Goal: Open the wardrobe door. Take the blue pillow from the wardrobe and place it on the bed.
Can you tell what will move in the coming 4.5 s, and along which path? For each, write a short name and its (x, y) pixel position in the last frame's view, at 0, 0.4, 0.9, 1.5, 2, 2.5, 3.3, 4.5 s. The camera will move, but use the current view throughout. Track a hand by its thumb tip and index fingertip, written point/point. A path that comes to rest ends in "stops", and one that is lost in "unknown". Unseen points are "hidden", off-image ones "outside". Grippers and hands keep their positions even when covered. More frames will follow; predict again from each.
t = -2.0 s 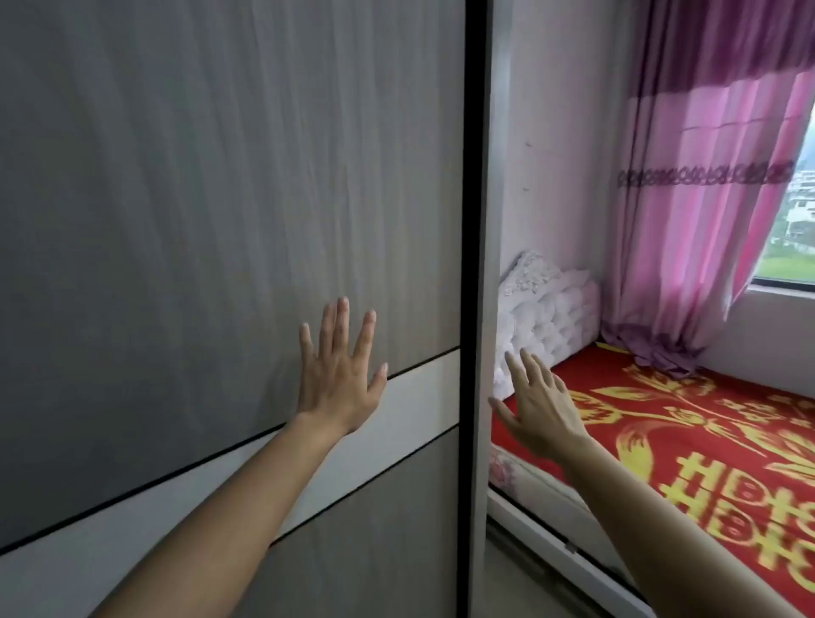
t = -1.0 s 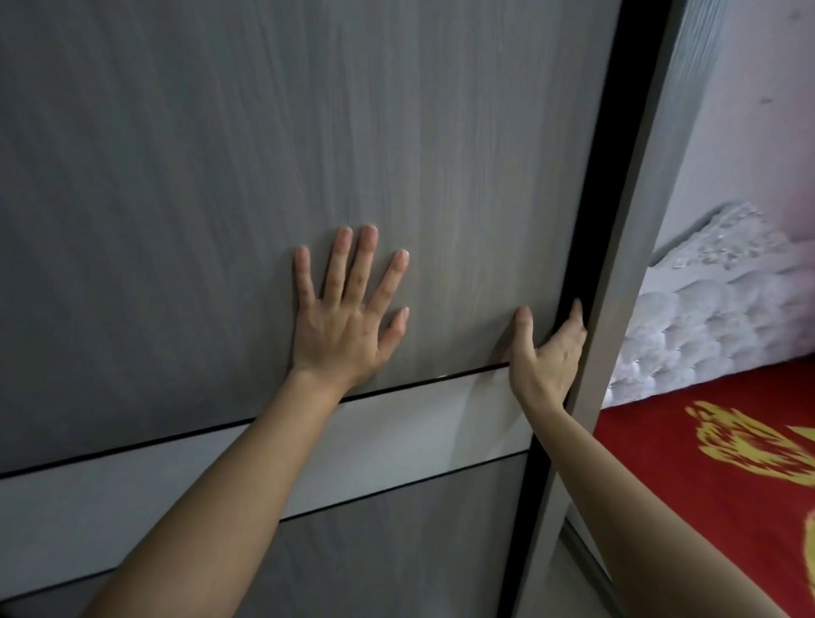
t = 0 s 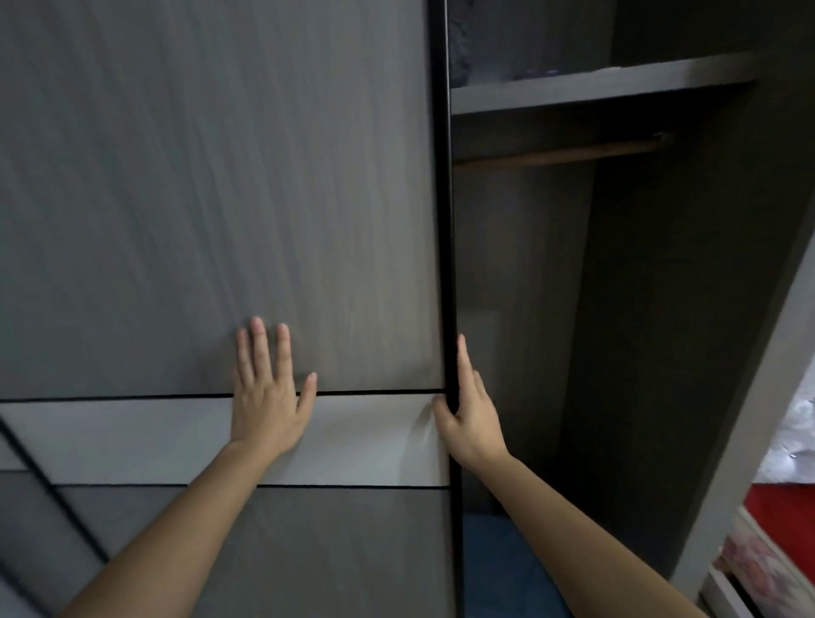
gray sliding wardrobe door with white stripe: (216, 293) (127, 319) (58, 333) (228, 544) stops
blue pillow: (507, 571) (507, 571) (507, 571) (507, 571) (507, 571) (507, 571) (461, 583) (501, 486)
left hand: (312, 374)/(278, 329) (235, 418)/(237, 352) (171, 440)/(174, 370) (324, 452)/(326, 449) (441, 497)/(442, 476) (449, 566)/(440, 530) outside/(452, 616) (442, 561)/(446, 548)
right hand: (439, 395)/(464, 333) (337, 403)/(348, 338) (269, 438)/(253, 383) (394, 457)/(391, 442) (533, 524)/(536, 503) (537, 591)/(551, 576) (489, 617)/outside (511, 545)/(544, 529)

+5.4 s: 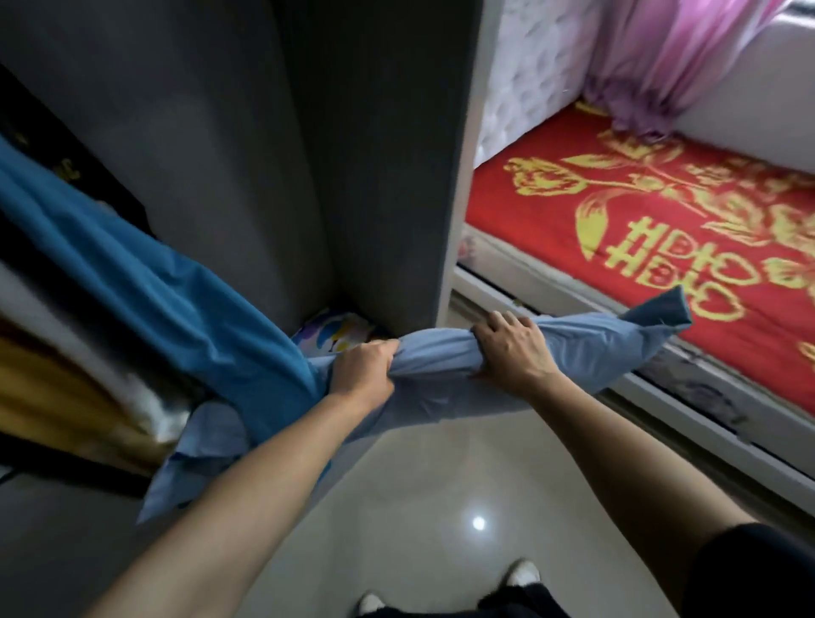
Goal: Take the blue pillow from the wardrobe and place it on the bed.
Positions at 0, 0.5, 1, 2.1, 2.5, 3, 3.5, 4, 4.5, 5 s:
blue pillow: (439, 370) (645, 327) (639, 224) (606, 118) (590, 123) (578, 158) (542, 186) (552, 172) (548, 169) (541, 173)
left hand: (380, 371)/(401, 350) (615, 297)/(634, 275) (616, 190)/(629, 176) (596, 82)/(608, 72) (575, 85)/(585, 82) (569, 129)/(561, 131) (525, 161)/(520, 154) (530, 130)/(523, 139) (526, 127)/(521, 121) (512, 154)/(504, 147)
right hand: (474, 385)/(483, 344) (734, 337)/(740, 314) (720, 203)/(721, 189) (649, 93)/(647, 78) (625, 93)/(623, 84) (583, 144)/(595, 139) (551, 176)/(577, 187) (564, 162)/(573, 174) (559, 147)/(573, 155) (547, 167)/(571, 171)

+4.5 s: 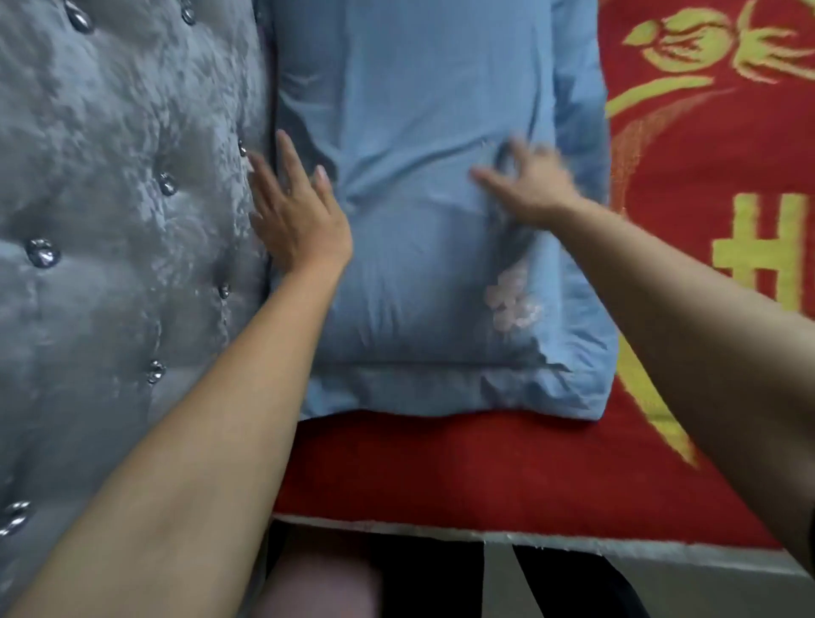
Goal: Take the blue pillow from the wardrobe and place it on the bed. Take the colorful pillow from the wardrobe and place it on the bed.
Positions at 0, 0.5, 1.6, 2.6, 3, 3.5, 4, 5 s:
blue pillow: (439, 172) (423, 182) (438, 195) stops
left hand: (316, 172)/(280, 141) (336, 249)/(295, 229) (360, 291)/(304, 239) unknown
right hand: (466, 172)/(506, 140) (467, 260)/(533, 212) (503, 289)/(539, 210) unknown

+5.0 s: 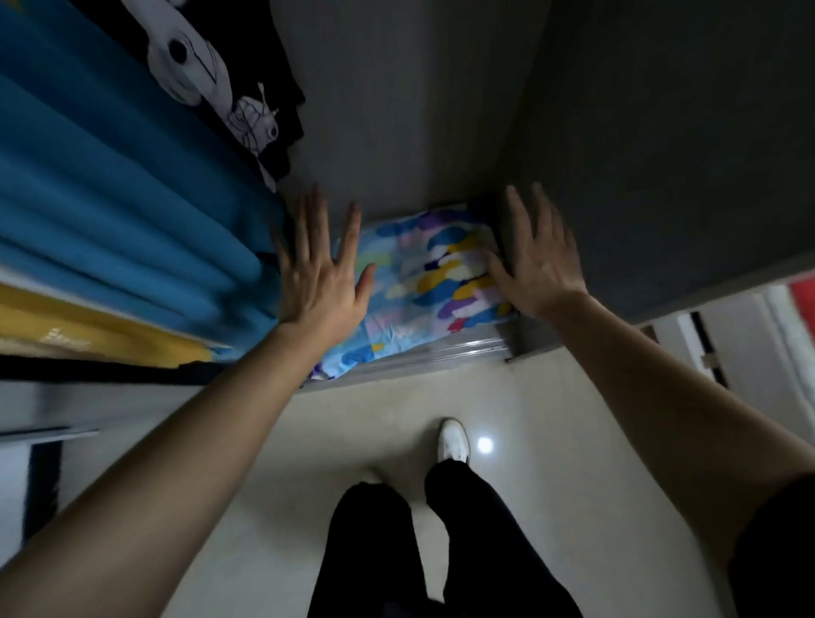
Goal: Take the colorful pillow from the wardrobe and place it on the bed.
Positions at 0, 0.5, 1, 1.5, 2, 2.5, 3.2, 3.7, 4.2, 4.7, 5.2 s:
colorful feather-print pillow: (401, 287) (401, 287) (401, 287) (396, 291) (424, 318) (413, 333) (427, 373) (537, 413) outside outside outside
left hand: (372, 264)/(350, 207) (378, 315)/(370, 285) (391, 350)/(388, 313) (365, 333)/(372, 311) (377, 355)/(383, 322) (359, 362)/(365, 332) (291, 495)/(309, 444) outside outside outside outside
right hand: (487, 249)/(519, 188) (438, 310)/(461, 284) (420, 317)/(439, 324) (413, 316)/(421, 314) (434, 317)/(440, 316) (439, 326)/(452, 328) (431, 497)/(447, 525) outside outside outside unknown

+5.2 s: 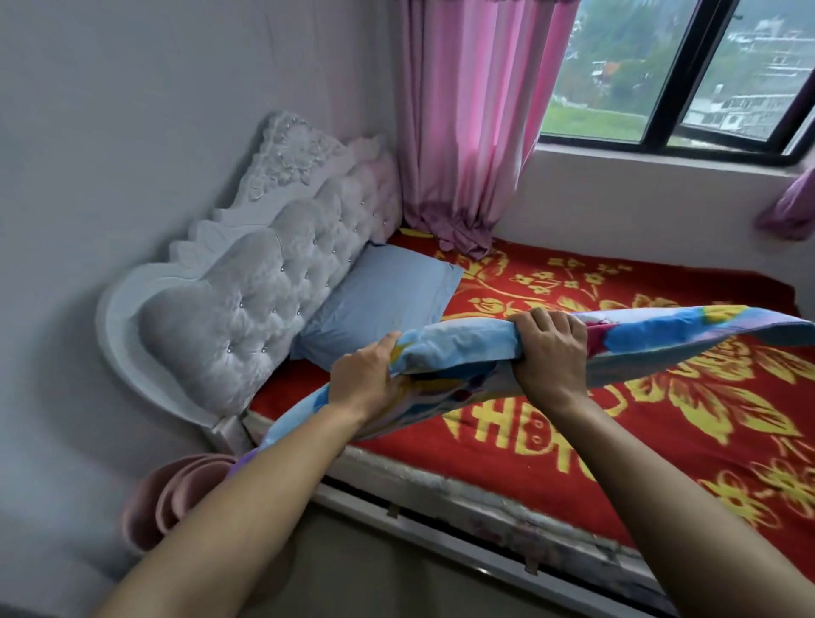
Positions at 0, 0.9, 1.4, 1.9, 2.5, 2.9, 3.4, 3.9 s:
colorful feather-print pillow: (465, 363) (402, 226) (384, 244) (380, 281) (380, 297) (376, 297) (378, 296) (377, 303)
left hand: (416, 370)/(397, 325) (361, 220)/(359, 206) (358, 238)/(359, 232) (342, 278)/(334, 284) (336, 305)/(328, 301) (330, 299)/(327, 306) (317, 299)/(317, 300) (370, 289)/(368, 278)
right hand: (516, 349)/(513, 327) (435, 218)/(473, 239) (415, 215)/(450, 229) (378, 284)/(394, 287) (375, 309)/(389, 302) (386, 327)/(417, 331) (390, 321)/(413, 321) (391, 299)/(412, 295)

